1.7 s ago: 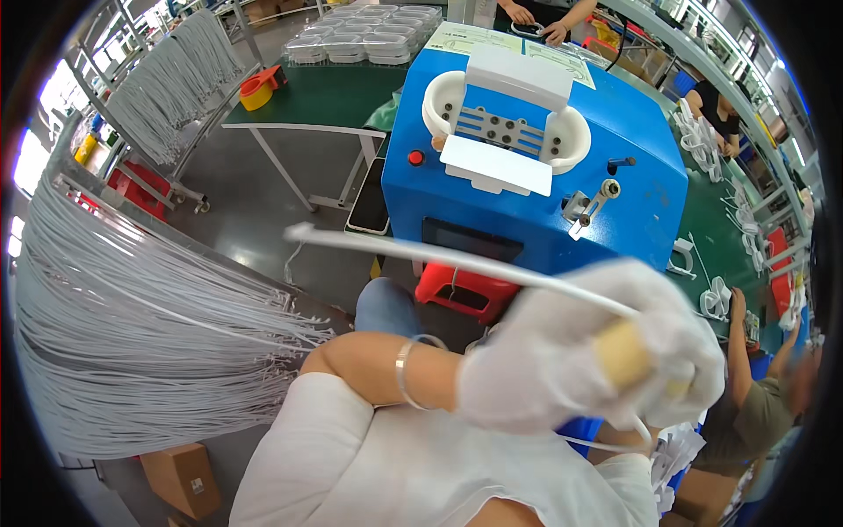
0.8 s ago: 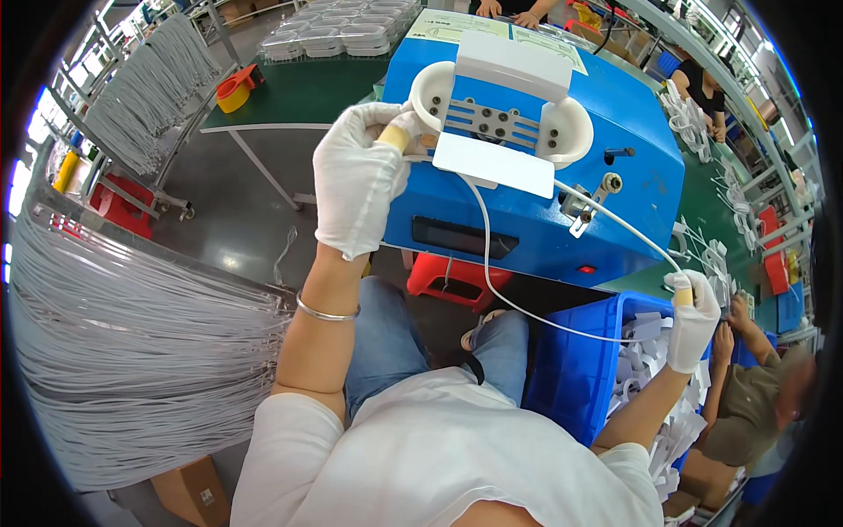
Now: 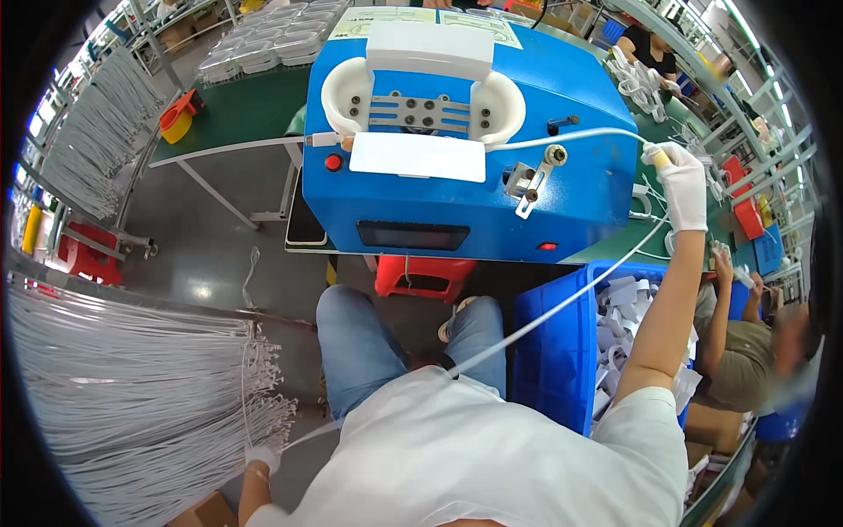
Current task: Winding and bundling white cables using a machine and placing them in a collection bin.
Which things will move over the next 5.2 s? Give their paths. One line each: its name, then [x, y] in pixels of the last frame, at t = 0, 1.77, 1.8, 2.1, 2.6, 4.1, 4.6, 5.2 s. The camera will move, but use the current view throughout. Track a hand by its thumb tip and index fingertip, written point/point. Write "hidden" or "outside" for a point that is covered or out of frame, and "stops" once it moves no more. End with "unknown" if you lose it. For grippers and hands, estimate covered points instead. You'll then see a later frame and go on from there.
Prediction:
white cable: [593, 134] [589, 166] [590, 165] [576, 176] [540, 169] [492, 114] [421, 77] [436, 73]
left hand: [282, 444]/[276, 442] [423, 363]/[422, 375] [425, 365]/[423, 375] [437, 370]/[439, 367] [425, 373]/[436, 358] [349, 38]/[363, 30] [368, 59]/[377, 40] [381, 63]/[395, 27]
right hand: [653, 145]/[646, 151] [666, 208]/[663, 219] [665, 205]/[662, 220] [636, 211]/[635, 224] [597, 202]/[592, 227] [500, 16]/outside [483, 101]/[468, 67] [444, 39]/[429, 48]

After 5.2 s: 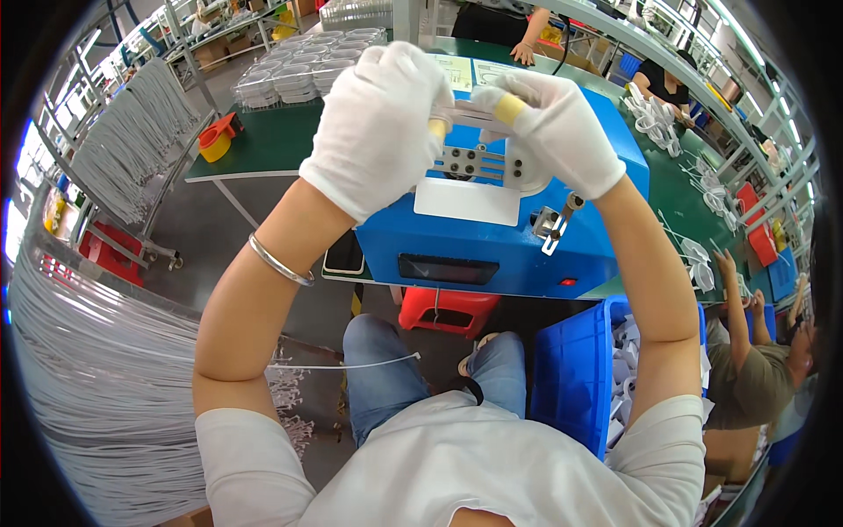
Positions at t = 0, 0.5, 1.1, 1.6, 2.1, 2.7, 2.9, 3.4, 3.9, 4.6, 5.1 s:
white cable: [472, 121] [474, 118] [473, 116] [460, 115] [455, 130] [666, 176] [655, 232] [653, 239] stops
white cardboard cable holder: [470, 165] [473, 166] [476, 167] [472, 159] [456, 164] [655, 150] [660, 218] [651, 230] stops
white cable: [290, 368] [290, 368] [290, 368] [290, 368] [290, 368] [290, 368] [290, 368] [390, 375] [392, 374] [405, 373] [365, 372]
left hand: [431, 115]/[445, 84] [451, 129]/[453, 99] [454, 122]/[452, 103] [400, 116]/[393, 87] [395, 195]/[403, 185] [453, 361]/[452, 319] [451, 351]/[452, 335] [464, 339]/[451, 296] [475, 361]/[482, 348] [509, 378]/[508, 381] [506, 370]/[506, 367]
right hand: [486, 97]/[471, 103] [496, 114]/[482, 98] [499, 121]/[497, 117] [478, 104]/[487, 114] [488, 140]/[479, 120] [685, 177]/[680, 177] [695, 216]/[690, 218] [452, 359]/[454, 369] [453, 376]/[460, 357] [524, 358]/[525, 353] [644, 382]/[642, 379]

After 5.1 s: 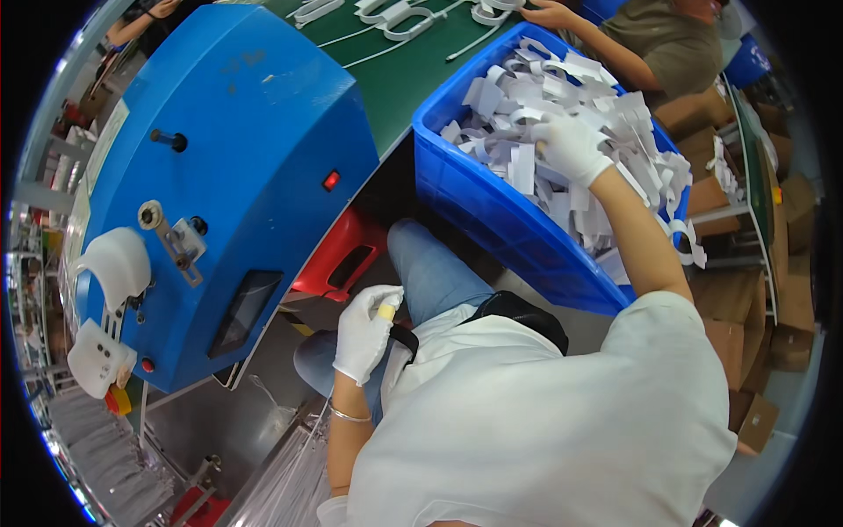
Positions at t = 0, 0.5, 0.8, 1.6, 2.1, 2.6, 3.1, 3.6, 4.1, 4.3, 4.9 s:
white cable: [323, 415] outside outside outside [313, 521] [335, 516] outside [251, 476] [288, 455] [299, 430] [216, 328]
white cardboard cable holder: [529, 155] [228, 264] [105, 358] [95, 341] [100, 323] stops
left hand: [393, 296]/[395, 289] [240, 316]/[171, 272] [103, 375]/[79, 359] [127, 377]/[139, 350] [172, 329]/[185, 316] [323, 483]/[321, 482] outside [371, 339]/[372, 336] outside outside [144, 404]/[156, 385]
right hand: [543, 143]/[539, 142] [319, 142]/[311, 128] [110, 231]/[102, 211] [67, 249]/[82, 238] [68, 254]/[58, 243] [258, 293]/[243, 295] [331, 353]/[322, 350] outside/[226, 522] [380, 183]/[340, 212] [407, 184]/[393, 205] [350, 227]/[356, 221]

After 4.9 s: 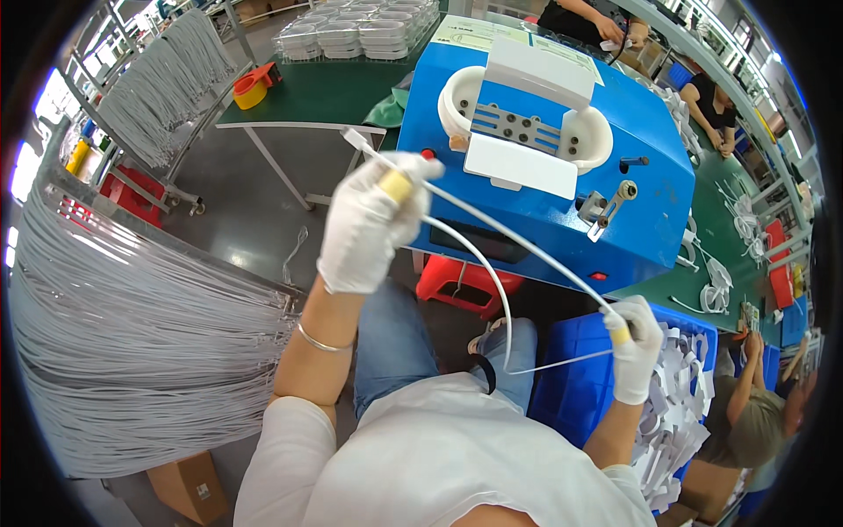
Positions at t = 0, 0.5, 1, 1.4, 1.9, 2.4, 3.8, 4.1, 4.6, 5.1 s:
white cable: [520, 241] [625, 237] [651, 210] [656, 177] [655, 191] [651, 202] [612, 161] [604, 115] [520, 84] [538, 87]
left hand: [418, 164]/[432, 174] [435, 117]/[434, 118] [446, 127]/[436, 123] [377, 161]/[362, 121] [402, 287]/[416, 262] [481, 357]/[495, 346] [521, 175]/[539, 157] [554, 48]/[581, 68] [455, 69]/[456, 62] [501, 79]/[511, 60]
right hand: [605, 314]/[609, 315] [669, 297]/[669, 303] [717, 262]/[713, 268] [695, 192]/[692, 196] [720, 242]/[716, 246] [706, 255]/[702, 265] [669, 149]/[669, 144] [576, 48]/[574, 35] [577, 117]/[567, 97] [560, 66]/[543, 73]

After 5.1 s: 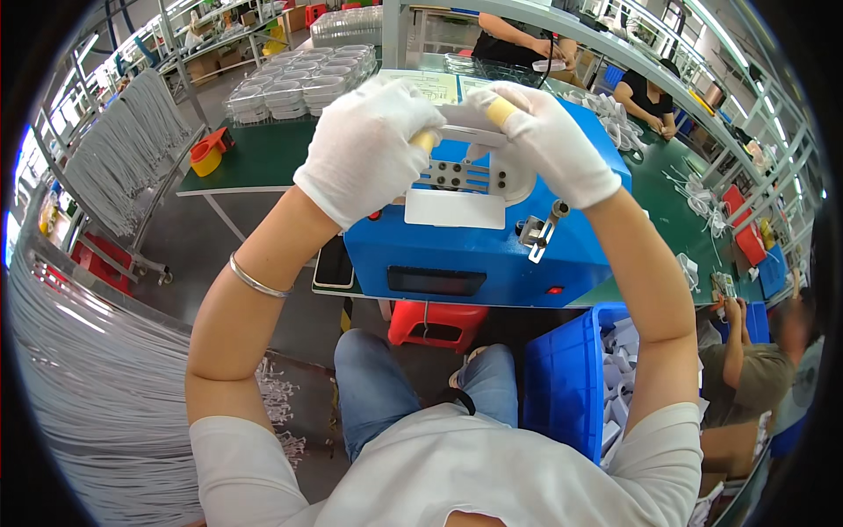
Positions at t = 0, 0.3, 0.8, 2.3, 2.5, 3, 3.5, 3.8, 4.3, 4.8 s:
white cable: [458, 136] [455, 132] [447, 134] [403, 137] [630, 141] [650, 247] stops
white cardboard cable holder: [457, 171] [457, 174] [457, 175] [402, 181] [585, 91] [648, 241] stops
white cardboard cable holder: hidden hidden hidden hidden hidden [633, 332] [641, 330] [636, 338] [552, 318] [506, 183]
left hand: [427, 133]/[434, 114] [429, 143]/[428, 117] [432, 141]/[430, 123] [445, 243]/[425, 163] [443, 319]/[419, 194] [413, 326]/[402, 272] [450, 321]/[442, 284] [531, 340]/[542, 300] [508, 280]/[500, 224] [432, 134]/[439, 113]
right hand: [479, 110]/[466, 118] [487, 137]/[468, 128] [485, 139]/[476, 127] [489, 139]/[476, 127] [625, 112]/[617, 113] [648, 308]/[645, 300] [657, 327]/[656, 321] [645, 310]/[641, 302] [580, 287]/[583, 271] [623, 166]/[590, 139]

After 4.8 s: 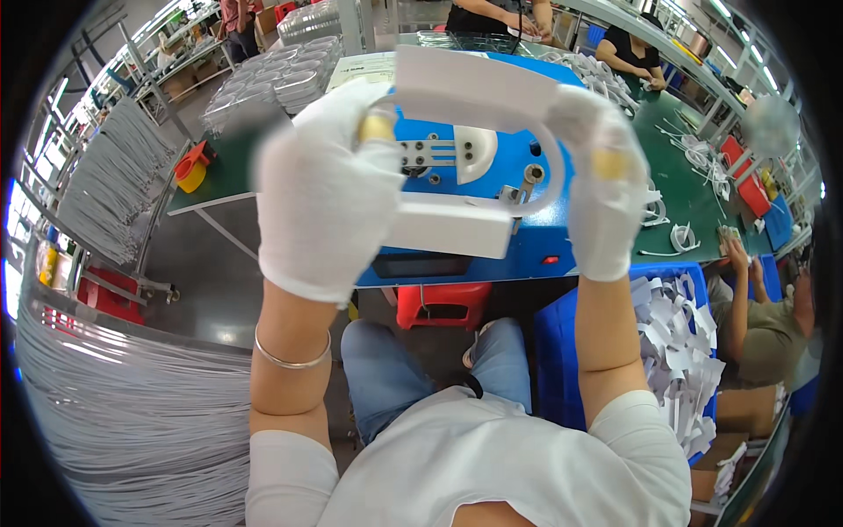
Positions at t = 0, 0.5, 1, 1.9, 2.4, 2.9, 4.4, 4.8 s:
white cardboard cable holder: [461, 155] [458, 145] [414, 143] stops
white cable: hidden hidden hidden hidden hidden [99, 351] [431, 290] [447, 268]
left hand: [375, 117]/[381, 94] [382, 116]/[387, 76] [347, 117]/[361, 107] [399, 191]/[416, 192] [181, 302]/[173, 294] [98, 352]/[98, 364] [208, 366]/[226, 375] [339, 221]/[365, 240]
right hand: [593, 118]/[554, 94] [533, 125]/[528, 102] [498, 123]/[489, 111] [444, 106]/[439, 104] [575, 179]/[563, 146] [533, 255]/[515, 241] [581, 288]/[578, 271] [543, 298]/[538, 297]

